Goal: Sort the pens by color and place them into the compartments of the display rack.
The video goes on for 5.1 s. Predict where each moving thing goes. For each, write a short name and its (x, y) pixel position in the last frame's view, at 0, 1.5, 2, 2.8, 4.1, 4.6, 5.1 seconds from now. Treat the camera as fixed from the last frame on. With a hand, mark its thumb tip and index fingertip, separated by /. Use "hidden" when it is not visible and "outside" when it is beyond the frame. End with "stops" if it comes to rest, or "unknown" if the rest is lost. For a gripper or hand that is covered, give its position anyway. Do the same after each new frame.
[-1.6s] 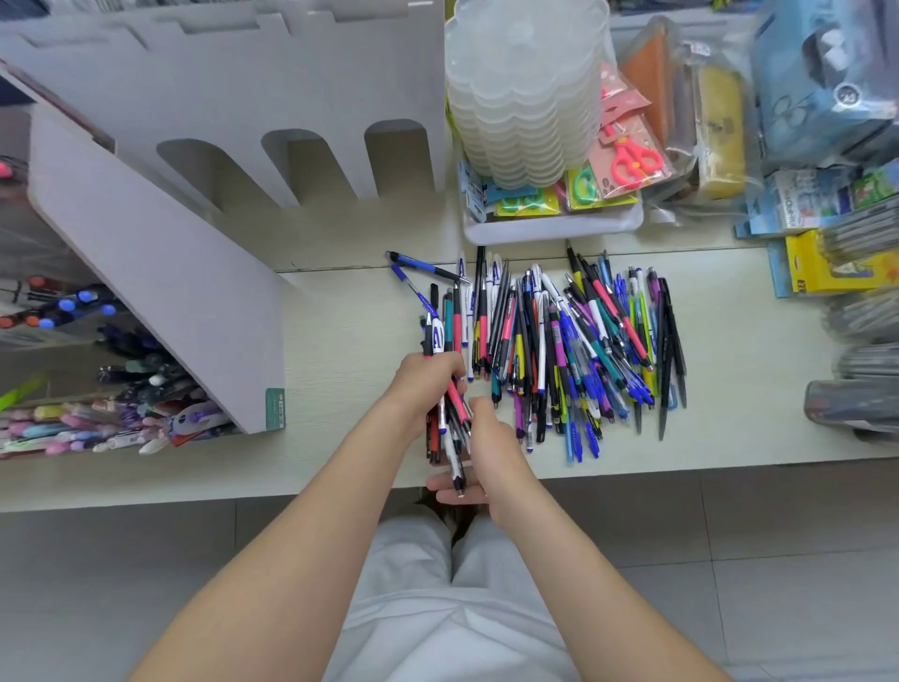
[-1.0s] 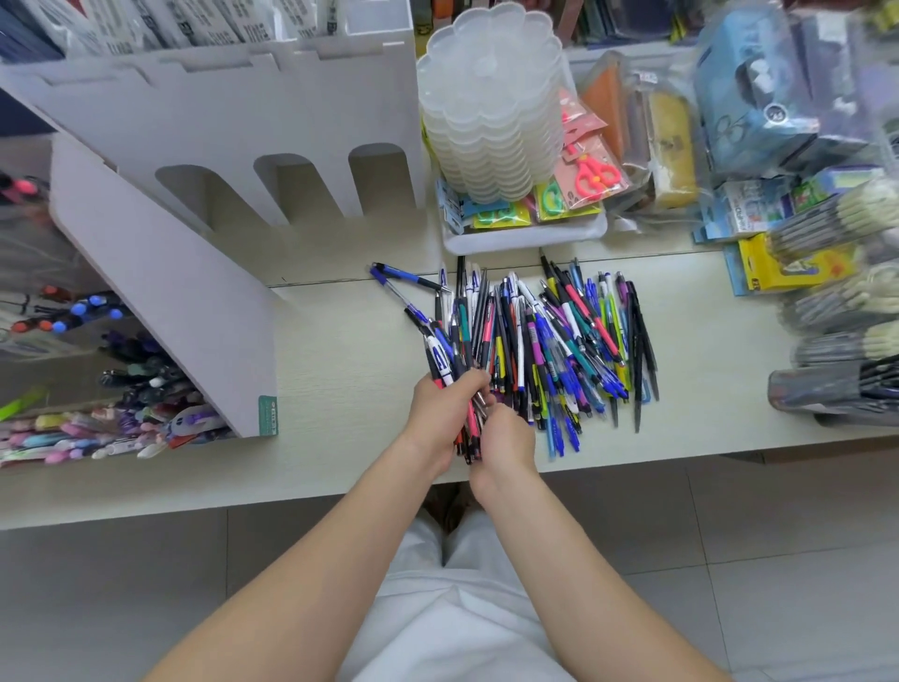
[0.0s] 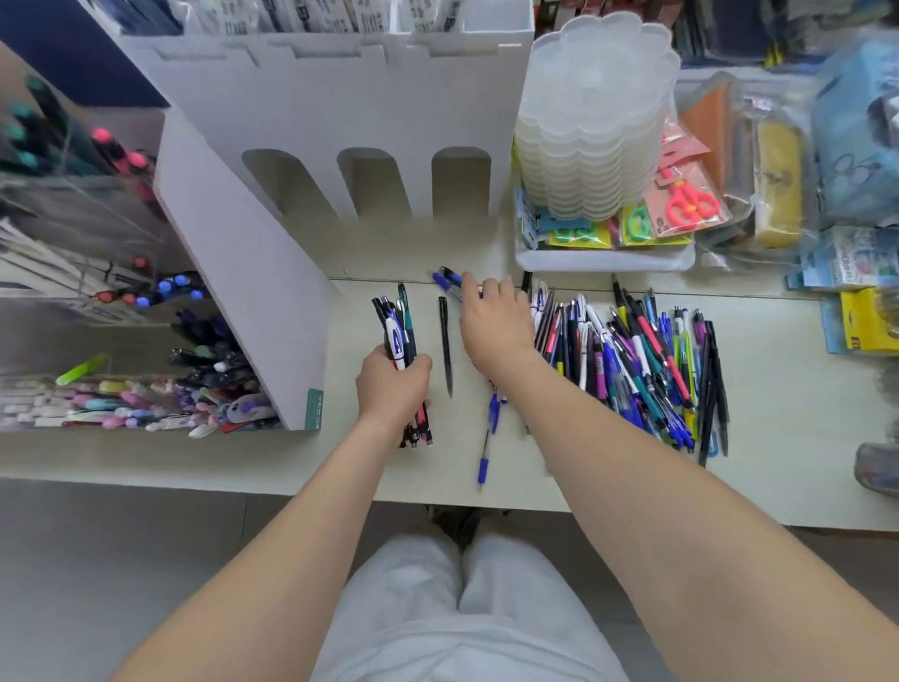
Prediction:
bunch of assorted pens: (406, 366) (473, 349) (482, 342) (473, 344) outside outside (34, 263)
blue and black pen: (458, 280) (537, 384) hidden hidden hidden hidden hidden
clear pen with blue grip: (448, 287) (521, 384) hidden hidden hidden hidden hidden
white pens with blue clips: hidden hidden hidden hidden outside (0, 116) (16, 254)
teal pen: (405, 312) (491, 303) (499, 300) (467, 277) (27, 390) hidden hidden
left hand: (417, 363)/(414, 367) (493, 350)/(491, 343) (495, 348)/(495, 344) (518, 321)/(510, 324) (13, 401)/(45, 389) (42, 320)/(56, 307) (94, 320)/(95, 293)
right hand: (481, 322)/(475, 278) (530, 406)/(544, 396) (622, 385)/(644, 355) (532, 358)/(486, 381) (15, 279)/(11, 264) outside/(3, 70) outside/(41, 341)

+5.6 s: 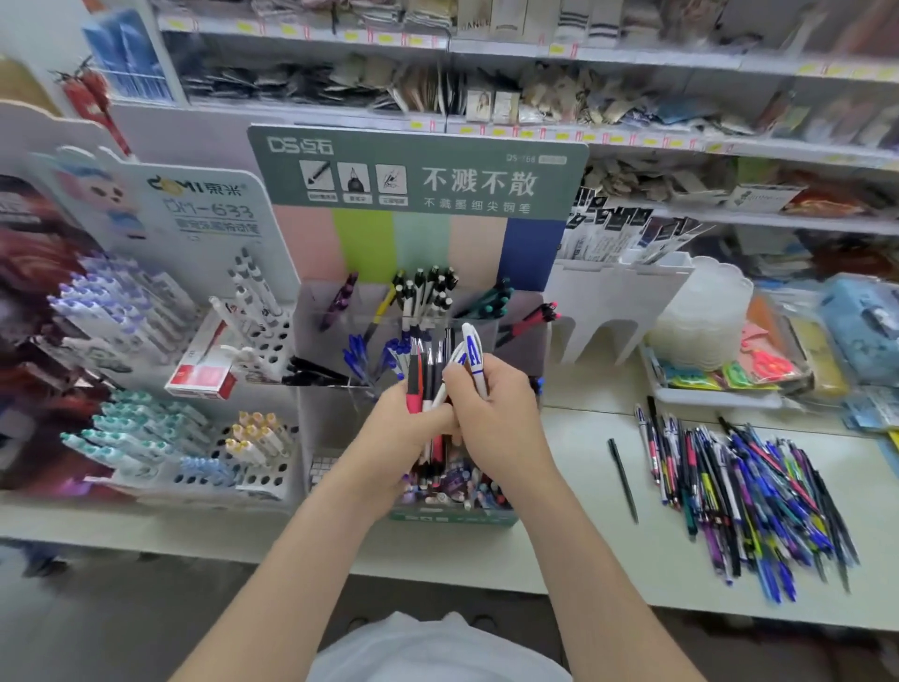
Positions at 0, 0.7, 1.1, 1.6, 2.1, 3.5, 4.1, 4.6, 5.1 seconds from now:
bunch of assorted pens: (428, 398) (360, 413) (364, 416) (371, 412) (384, 416) (368, 405) (345, 389) (361, 374) (412, 376)
white pens with blue clips: (469, 361) (440, 367) (422, 364) hidden hidden hidden hidden hidden hidden
pink and black pens: hidden hidden hidden hidden hidden hidden (349, 393) (370, 394) (464, 319)
orange-red pen: hidden hidden hidden (364, 387) (377, 392) hidden hidden hidden (397, 378)
left hand: (464, 419)/(473, 411) (386, 428)/(342, 330) (387, 421)/(378, 361) (412, 417)/(410, 399) (425, 421)/(420, 424) (378, 399)/(384, 411) (344, 357)/(373, 365) (364, 346)/(379, 350) (426, 333)/(431, 343)
right hand: (454, 372)/(463, 403) (445, 384)/(462, 379) (437, 341)/(440, 350) (391, 367)/(398, 347) (397, 379)/(399, 347) (363, 405)/(392, 413) (375, 417)/(358, 387) (376, 416)/(359, 381) (491, 337)/(483, 310)

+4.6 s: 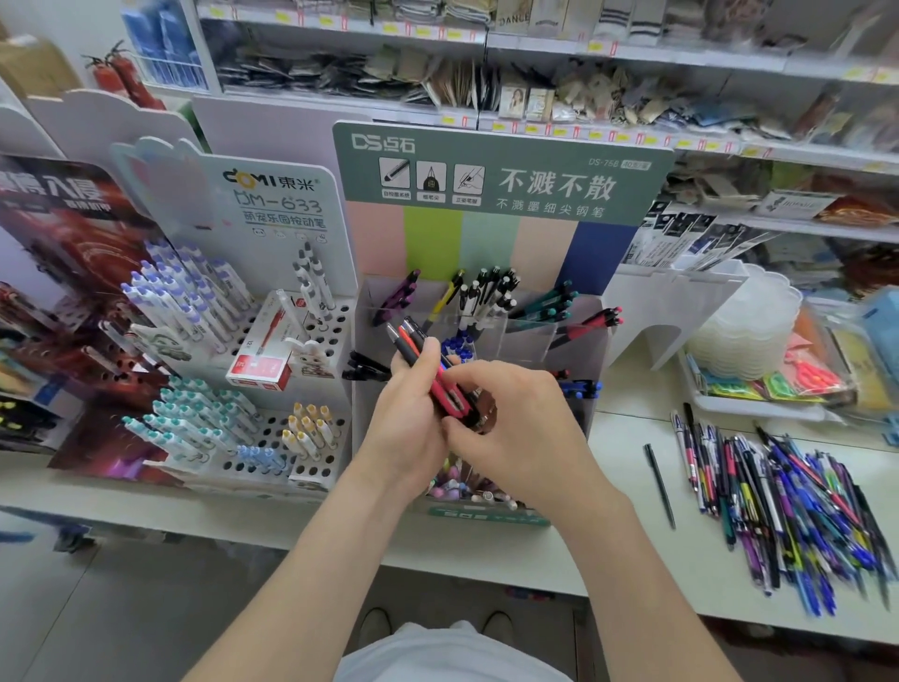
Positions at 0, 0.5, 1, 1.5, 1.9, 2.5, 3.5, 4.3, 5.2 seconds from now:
bunch of assorted pens: (433, 373) (482, 377) (509, 371) (499, 385) (503, 389) (508, 392) (478, 375) (478, 375) (436, 350)
pink and black pens: (447, 394) (547, 325) (628, 303) (600, 270) (620, 297) (624, 296) (591, 318) stops
orange-red pen: hidden (468, 378) (491, 366) (478, 375) (482, 378) (483, 377) (468, 385) (524, 350) (544, 372)
left hand: (435, 345)/(443, 349) (501, 335)/(498, 344) (534, 351)/(526, 342) (519, 367)/(513, 346) (522, 370)/(517, 349) (521, 373)/(519, 353) (479, 360)/(501, 359) (469, 340)/(487, 347) (468, 337)/(466, 327)
right hand: (453, 416)/(437, 380) (570, 342)/(564, 315) (662, 306)/(648, 299) (633, 286)/(615, 279) (646, 292)/(638, 281) (641, 296)/(622, 287) (493, 437)/(488, 411) (572, 355)/(567, 348) (484, 394)/(484, 373)

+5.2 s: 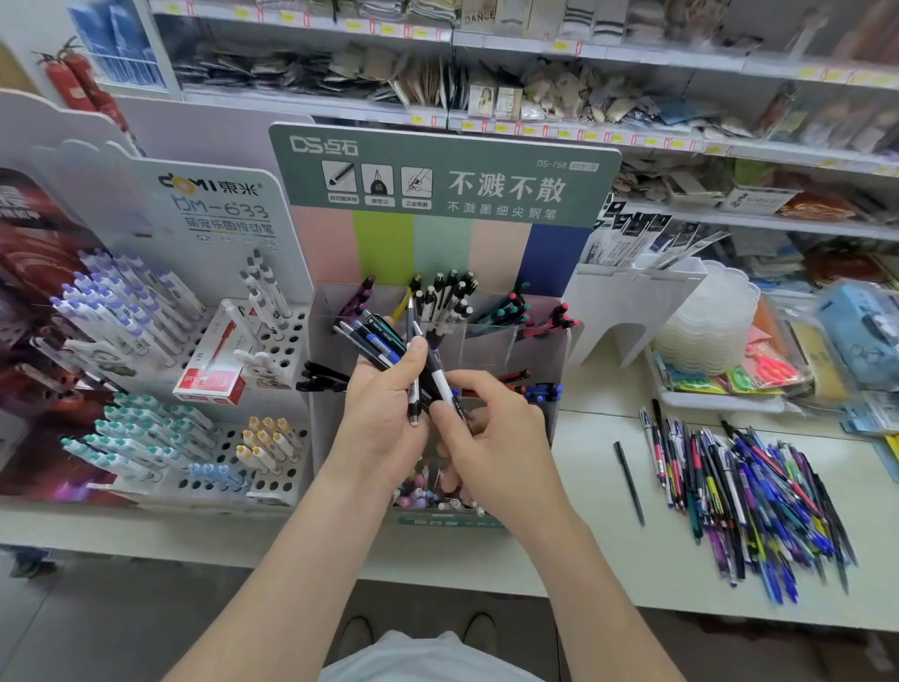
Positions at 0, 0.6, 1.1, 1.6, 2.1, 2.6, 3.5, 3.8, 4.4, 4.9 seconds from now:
bunch of assorted pens: (389, 359) (372, 369) (403, 375) (388, 337) (383, 343) (386, 327) (395, 353) (369, 353) (382, 405) (380, 408)
black and white pens: (438, 377) (422, 390) (432, 369) (431, 349) (431, 340) (487, 310) (442, 282) (444, 301) stops
black pen: hidden hidden hidden hidden hidden hidden hidden (383, 377) (470, 368) (387, 412)
blue grip pen: hidden hidden hidden (387, 330) (383, 341) (378, 308) (393, 351) (371, 354) (377, 396) hidden
teal pen: hidden hidden hidden hidden hidden hidden (382, 325) (358, 329) hidden hidden
left hand: (422, 344)/(420, 334) (428, 343)/(423, 374) (411, 328)/(443, 369) (424, 345)/(432, 340) (380, 313)/(409, 313) (397, 303)/(405, 316) (402, 327)/(417, 325) (383, 332)/(390, 323) (368, 366)/(405, 371) (376, 377)/(416, 377)
right hand: (436, 404)/(436, 382) (408, 407)/(420, 406) (419, 389)/(423, 383) (430, 375)/(417, 360) (457, 360)/(420, 333) (509, 298)/(496, 298) (439, 285)/(461, 298) (402, 382)/(413, 366) (492, 320)/(478, 350) (379, 363)/(373, 377)

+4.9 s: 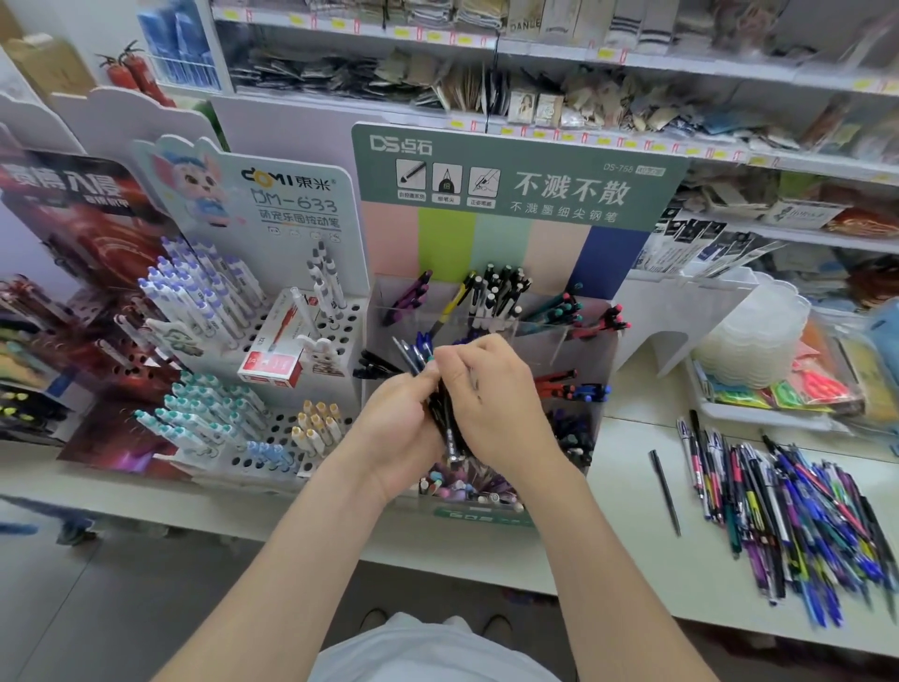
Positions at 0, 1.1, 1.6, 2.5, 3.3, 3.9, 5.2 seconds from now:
bunch of assorted pens: (437, 397) (352, 385) (376, 369) (502, 394) (467, 369) (470, 298) hidden
black pen: (444, 401) (388, 358) (386, 361) stops
blue grip pen: hidden (362, 384) (394, 373) (584, 389) stops
white pen with black clip: hidden hidden hidden (495, 409) (481, 387) (504, 327) (514, 283)
teal pen: hidden hidden hidden (510, 386) (473, 370) (473, 288) (461, 262)
left hand: (434, 367)/(473, 369) (347, 375)/(363, 356) (395, 365)/(400, 348) (505, 382)/(520, 360) (463, 349)/(482, 355) (481, 289)/(495, 292) (504, 276)/(460, 267)
right hand: (441, 353)/(432, 366) (425, 356)/(422, 357) (396, 399)/(397, 387) (603, 375)/(600, 362) (483, 400)/(490, 377) (529, 340)/(523, 337) (526, 256)/(526, 285)

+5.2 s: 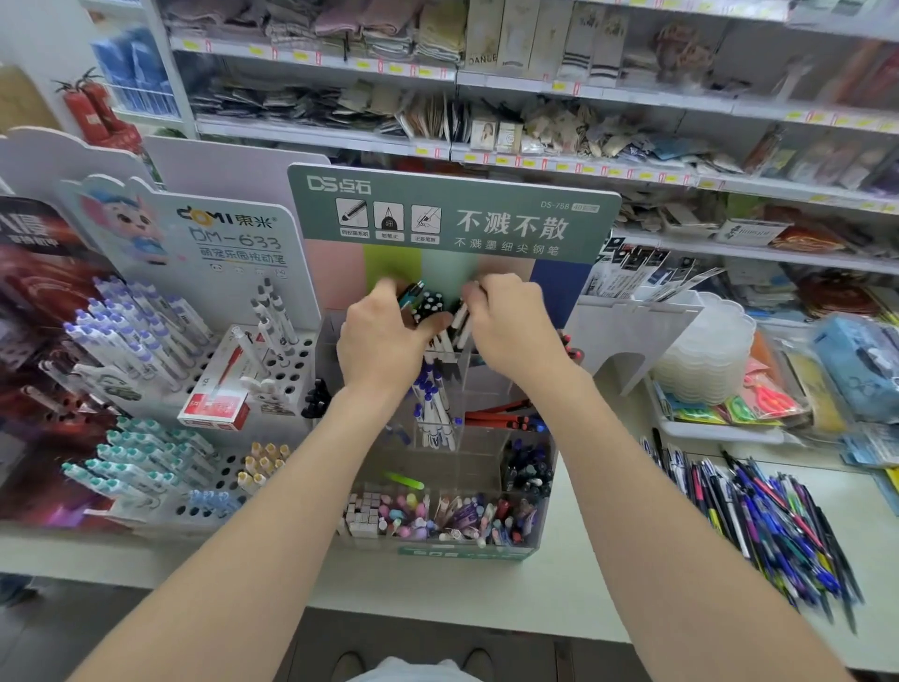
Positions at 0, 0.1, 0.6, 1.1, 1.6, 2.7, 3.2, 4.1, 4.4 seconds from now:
slim black pen: (630, 512) (630, 512) (630, 512) (630, 512) (630, 512) (630, 512) (630, 512) (646, 486) hidden
white pen with black clip: (462, 318) (459, 320) (451, 333) (451, 333) (451, 333) (451, 333) (451, 333) hidden hidden
teal pen: (409, 297) (405, 296) (425, 310) (525, 306) (511, 337) (507, 341) (507, 341) hidden hidden
left hand: (452, 310)/(408, 302) (444, 311)/(408, 297) (423, 321)/(427, 300) (432, 353)/(457, 298) (450, 328)/(458, 306) (508, 389)/(519, 380) (635, 570)/(637, 574) (653, 498)/(643, 487) (702, 477)/(651, 466)
right hand: (473, 291)/(475, 319) (474, 288)/(469, 305) (463, 300)/(448, 290) (530, 284)/(527, 278) (538, 322)/(524, 311) (581, 402)/(568, 382) (681, 581)/(668, 575) (794, 553)/(774, 549) (746, 510)/(751, 501)

